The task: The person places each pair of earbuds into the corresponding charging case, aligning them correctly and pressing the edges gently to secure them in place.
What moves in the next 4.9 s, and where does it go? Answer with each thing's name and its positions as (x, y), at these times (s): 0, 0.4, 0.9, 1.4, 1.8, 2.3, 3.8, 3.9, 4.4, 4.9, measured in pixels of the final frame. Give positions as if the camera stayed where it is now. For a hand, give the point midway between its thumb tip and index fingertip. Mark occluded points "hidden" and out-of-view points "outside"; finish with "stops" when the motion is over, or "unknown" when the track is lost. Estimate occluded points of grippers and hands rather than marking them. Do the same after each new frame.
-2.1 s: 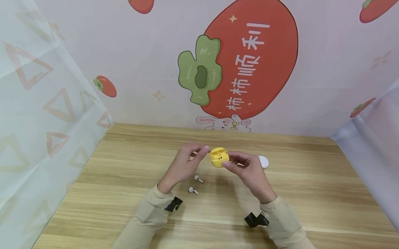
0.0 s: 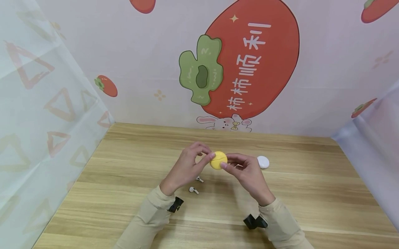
left hand: (214, 158) (215, 159) (210, 155) (203, 149) (199, 146) stops

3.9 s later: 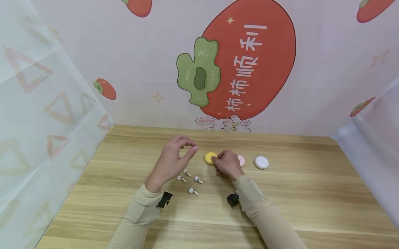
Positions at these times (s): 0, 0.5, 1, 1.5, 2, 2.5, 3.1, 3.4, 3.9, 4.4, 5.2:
pink earbud charging case: (241, 160) (241, 160) (241, 160) (241, 160) (241, 160) (241, 160) (238, 161) (237, 161) (236, 160) (236, 160) (230, 155)
right hand: (214, 160) (214, 160) (213, 161) (214, 160) (225, 156) (242, 155) (242, 162) (240, 164) (238, 164) (239, 161) (233, 157)

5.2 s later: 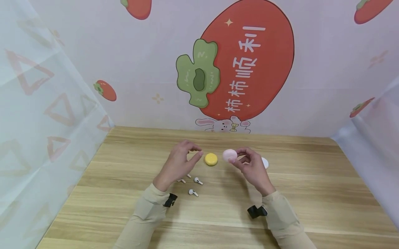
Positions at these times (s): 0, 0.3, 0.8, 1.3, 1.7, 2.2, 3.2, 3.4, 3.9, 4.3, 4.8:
pink earbud charging case: (229, 156) (229, 156) (226, 158) (224, 159) (223, 160) (220, 162) (218, 163) (218, 162) (217, 163) (217, 162) (221, 159)
left hand: (202, 153) (206, 154) (211, 156) (213, 158) (214, 159) (218, 162) (217, 160) (216, 158) (215, 156) (214, 155) (204, 151)
right hand: (232, 158) (231, 157) (228, 160) (226, 161) (225, 163) (222, 164) (221, 166) (221, 166) (220, 166) (220, 166) (224, 163)

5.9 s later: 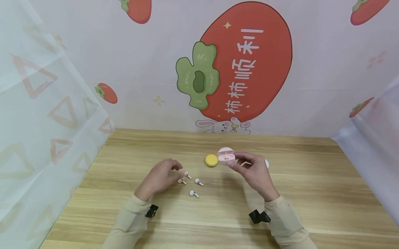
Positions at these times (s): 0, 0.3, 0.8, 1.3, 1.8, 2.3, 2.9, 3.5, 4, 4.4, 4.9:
pink earbud: (181, 181) (181, 181) (183, 181) (182, 180) (184, 174) (195, 163) (205, 153) (206, 154) (206, 154) (208, 154) (210, 155)
left hand: (182, 173) (181, 179) (182, 182) (183, 182) (184, 176) (195, 165) (206, 154) (207, 154) (208, 154) (209, 155) (211, 156)
right hand: (230, 161) (230, 160) (229, 161) (228, 162) (228, 162) (228, 162) (226, 162) (225, 163) stops

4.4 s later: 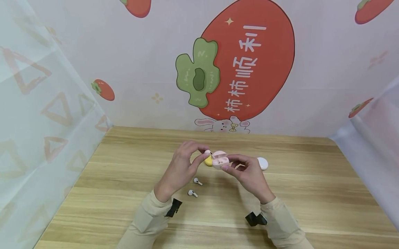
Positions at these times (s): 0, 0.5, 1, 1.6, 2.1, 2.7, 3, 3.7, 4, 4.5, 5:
pink earbud charging case: (220, 160) (220, 160) (220, 160) (221, 160) (220, 159) (220, 159) (220, 159) (224, 157) (227, 158) stops
pink earbud: (209, 154) (211, 155) (213, 157) (215, 158) (217, 160) (217, 160) (217, 160) (220, 159) (223, 159) stops
left hand: (209, 154) (211, 155) (213, 158) (215, 158) (216, 161) (216, 161) (215, 160) (198, 157) (191, 164) (187, 173) (188, 177)
right hand: (223, 164) (223, 165) (223, 164) (223, 163) (223, 163) (223, 163) (223, 163) (227, 161) (231, 161) stops

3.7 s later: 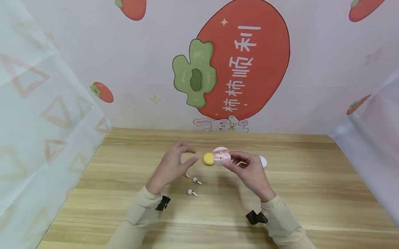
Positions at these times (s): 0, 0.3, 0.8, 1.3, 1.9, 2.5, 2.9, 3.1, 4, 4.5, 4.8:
pink earbud: (187, 176) (187, 176) (187, 177) (186, 174) (186, 165) (192, 153) (201, 150) (203, 151) (220, 156) (221, 158) (221, 160)
left hand: (196, 157) (189, 164) (186, 173) (187, 177) (187, 168) (193, 155) (202, 152) (206, 153) (218, 157) (222, 160) (222, 161)

